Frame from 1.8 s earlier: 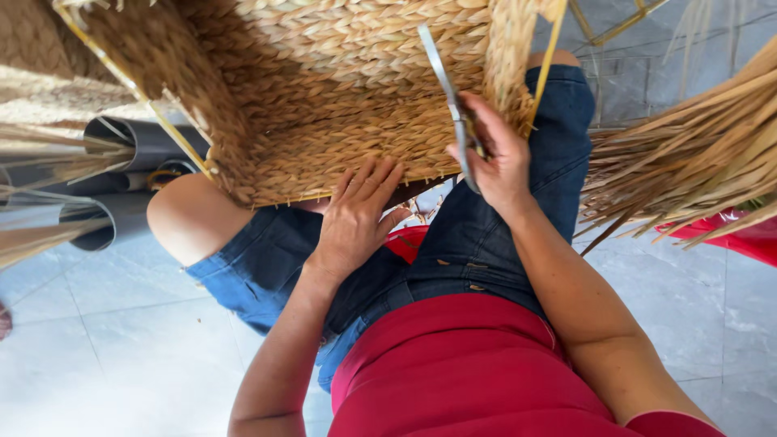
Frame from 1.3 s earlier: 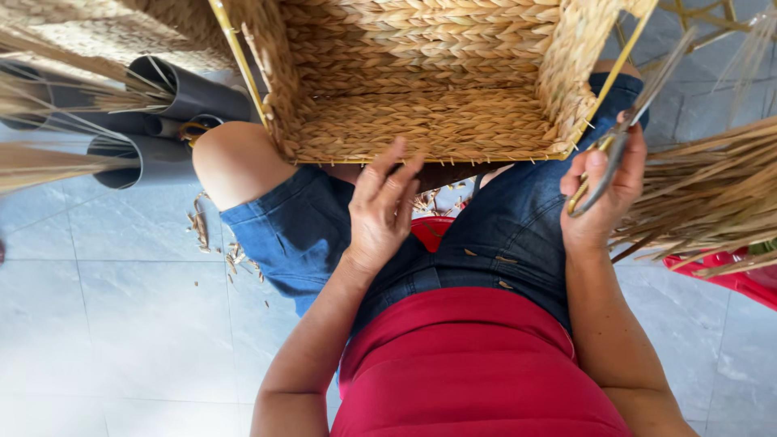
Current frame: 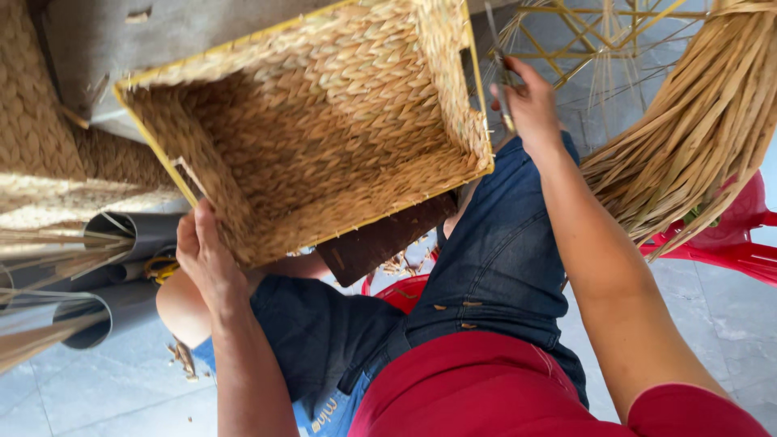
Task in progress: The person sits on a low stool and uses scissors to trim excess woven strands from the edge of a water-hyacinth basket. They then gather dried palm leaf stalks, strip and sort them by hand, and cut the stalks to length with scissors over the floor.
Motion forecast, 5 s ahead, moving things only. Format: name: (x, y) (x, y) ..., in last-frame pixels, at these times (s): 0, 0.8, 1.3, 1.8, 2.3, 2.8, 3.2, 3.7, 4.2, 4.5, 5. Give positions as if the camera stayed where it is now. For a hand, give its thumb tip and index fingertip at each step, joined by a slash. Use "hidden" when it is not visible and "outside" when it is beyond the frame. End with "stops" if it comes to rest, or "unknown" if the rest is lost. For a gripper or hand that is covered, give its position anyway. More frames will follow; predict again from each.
woven water-hyacinth basket with yellow rim: (316, 127) (308, 136) (305, 123) (312, 116) (346, 180) (343, 166) (330, 161) (359, 188) (365, 203) (356, 140) (348, 131)
metal scissors: (501, 75) outside stops
left hand: (201, 208)/(216, 214) (182, 222)/(206, 218) (212, 220)/(201, 205) (146, 176)/(169, 149) (135, 198)/(191, 159) (126, 197)/(180, 143) (56, 257)/(67, 180) (117, 226)/(150, 202) (153, 228)/(173, 219) (161, 249)/(178, 248) (226, 187)/(208, 181)
right hand: (487, 80)/(501, 45) outside (457, 61)/(466, 35) (443, 57)/(438, 19) (542, 43)/(480, 10) (524, 58)/(473, 43) (589, 47)/(519, 28) (543, 73)/(509, 77) (551, 116)/(502, 84) (588, 86)/(540, 80) (471, 110)/(473, 79)

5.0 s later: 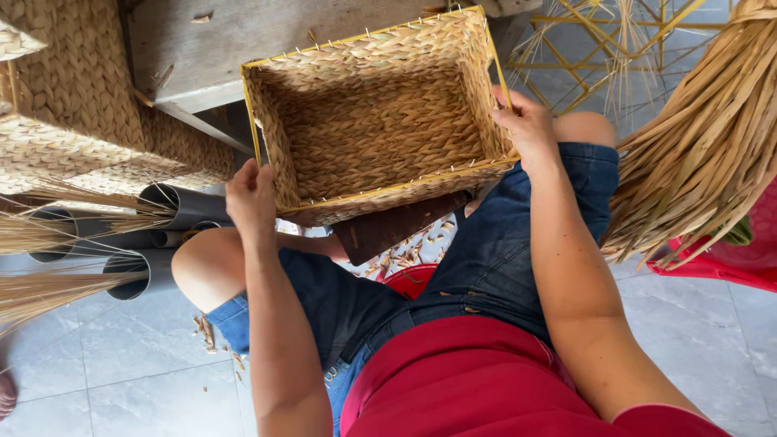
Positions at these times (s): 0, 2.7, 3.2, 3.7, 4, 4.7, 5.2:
woven water-hyacinth basket with yellow rim: (376, 121) (361, 96) (360, 103) stops
small bunch of dried stalks: hidden hidden (424, 86) (402, 111) (406, 120) (408, 119) (411, 129)
left hand: (266, 163)/(252, 158) (340, 149)/(340, 133) (389, 173)/(397, 153) (404, 182)/(413, 166) (410, 188)/(415, 172) (420, 207)/(430, 206) (427, 204)/(437, 204)

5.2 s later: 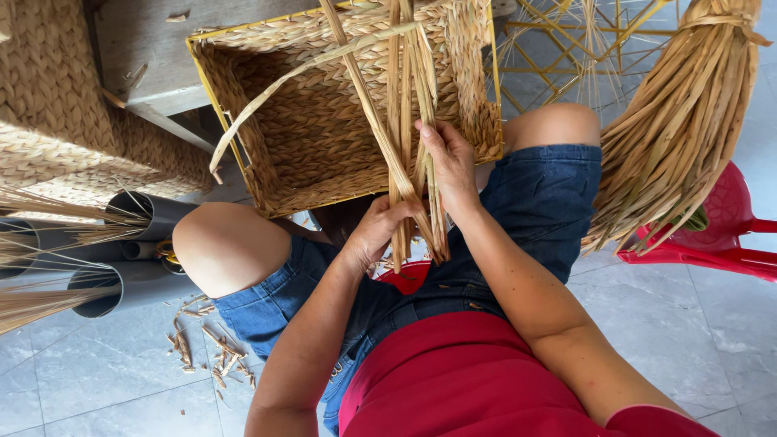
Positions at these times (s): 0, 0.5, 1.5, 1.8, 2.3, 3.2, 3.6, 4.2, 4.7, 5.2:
small bunch of dried stalks: (403, 127) (445, 143) (358, 133) (361, 141) (357, 130) (358, 167) stops
dried stalk: hidden hidden (370, 127) (386, 134) (428, 129) (311, 212) (311, 387) (411, 224) (404, 230) (406, 254)
dried stalk: hidden hidden hidden hidden (364, 129) (366, 147) stops
left hand: (418, 202)/(427, 203) (438, 252)/(439, 251) (390, 204)/(381, 186) (387, 200)/(385, 189) (381, 204)/(339, 167) (331, 335)/(322, 299) (287, 387)/(259, 397) (404, 271)/(391, 265) (402, 259)/(386, 262) (399, 251)/(387, 255)
right hand: (425, 131)/(416, 127) (434, 135)/(433, 102) (398, 184)/(392, 178) (400, 182)/(397, 181) (439, 166)/(433, 160) (428, 215)/(413, 203) (420, 237)/(412, 227) (417, 259)/(421, 243) (409, 252)/(411, 240) (413, 232)/(415, 222)

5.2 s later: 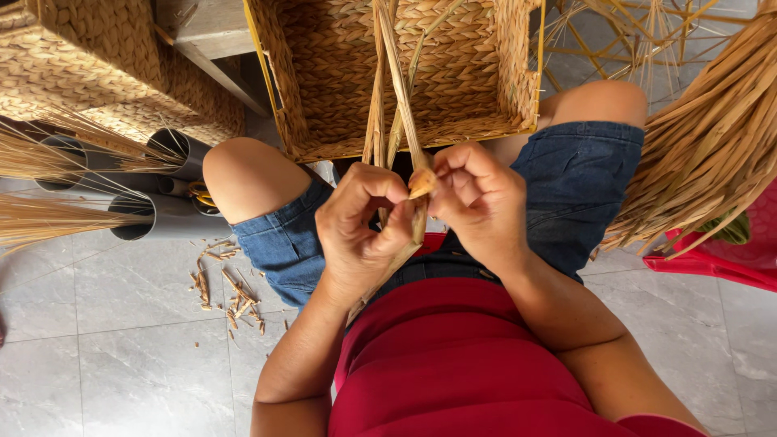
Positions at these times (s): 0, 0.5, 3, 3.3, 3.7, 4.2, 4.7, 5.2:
dried stalk: (420, 200) (419, 192) (358, 182) (347, 253) (286, 168) (95, 253) (155, 215) (155, 223)
dried stalk: (402, 91) (402, 91) (402, 91) (402, 91) (402, 91) (380, 142) (336, 189) (243, 226)
left hand: (413, 194)/(400, 195) (416, 175)/(409, 168) unknown
right hand: (431, 182)/(433, 172) (429, 194)/(436, 163) (753, 79)/(742, 78) (665, 37)/(659, 33) (415, 95)/(412, 77) (403, 107)/(400, 104) (377, 210)/(371, 230) (261, 243)/(257, 230)

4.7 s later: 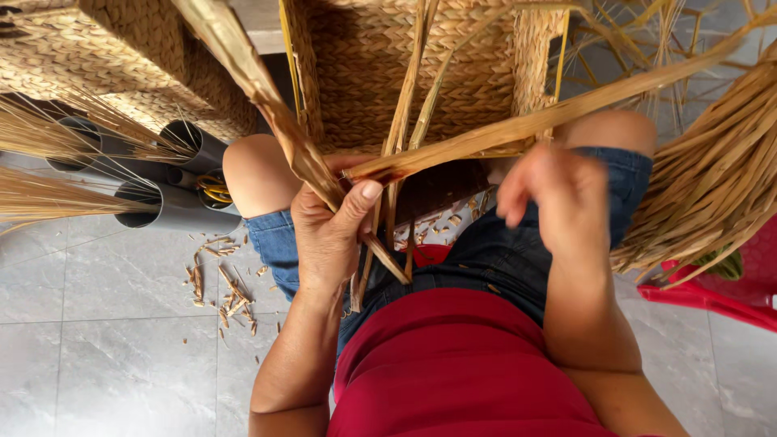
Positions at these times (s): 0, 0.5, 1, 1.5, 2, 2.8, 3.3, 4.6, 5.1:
dried stalk: (297, 152) (296, 161) (321, 179) (318, 175) (342, 165) (258, 227) (255, 215) (227, 227) (183, 274)
dried stalk: (534, 124) (447, 154) (426, 177) (396, 195) (396, 189) (405, 167) (383, 199) (396, 199) (401, 247)
left hand: (382, 189)/(372, 167) (401, 212)/(372, 187) (392, 200)/(368, 207) (388, 209)/(370, 200) (387, 199)/(378, 192) (184, 200)/(199, 191) (227, 202)/(242, 168) (179, 211)/(185, 203) (106, 240)/(102, 237)
right hand: (538, 162)/(520, 185) (407, 189)/(419, 170) (393, 191)/(405, 181) (402, 186)/(406, 182) (400, 192)/(404, 184) (617, 119)/(604, 113) (389, 177)/(380, 171) (657, 190)/(643, 190) unknown

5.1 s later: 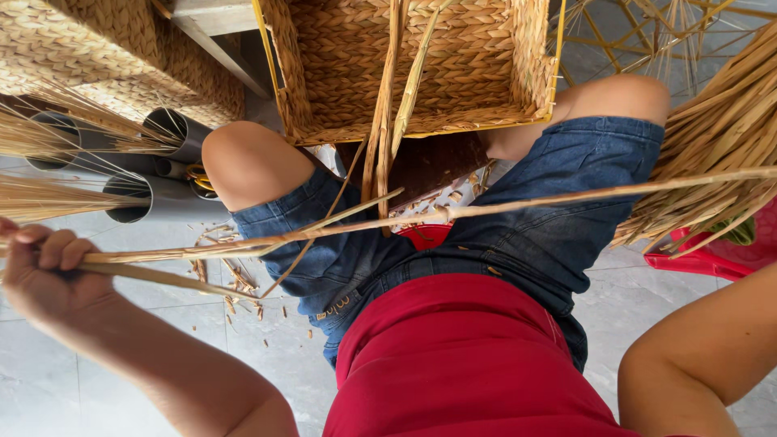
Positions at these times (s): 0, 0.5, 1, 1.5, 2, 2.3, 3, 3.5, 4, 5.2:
dried stalk: (134, 269) (173, 242) (355, 201) (338, 162) (285, 178) (354, 170) (324, 165) (343, 175) (373, 173) (384, 164)
dried stalk: (425, 218) (596, 181) (431, 133) (426, 135) (264, 132) (350, 131) (289, 97) (332, 99) (355, 84) (361, 80)
dried stalk with bent tip: (414, 75) (414, 75) (414, 75) (414, 75) (416, 74) (462, 73) (465, 126) (463, 144) (478, 155) (483, 169)
left hand: (4, 229)/outside (148, 200)/(160, 186) (393, 162)/(404, 172) (353, 149)/(371, 130) (294, 150)/(303, 141) (368, 150)/(375, 140) (361, 140)/(353, 135) (401, 168)/(391, 149) (416, 162)/(407, 151) (424, 163)/(417, 157)

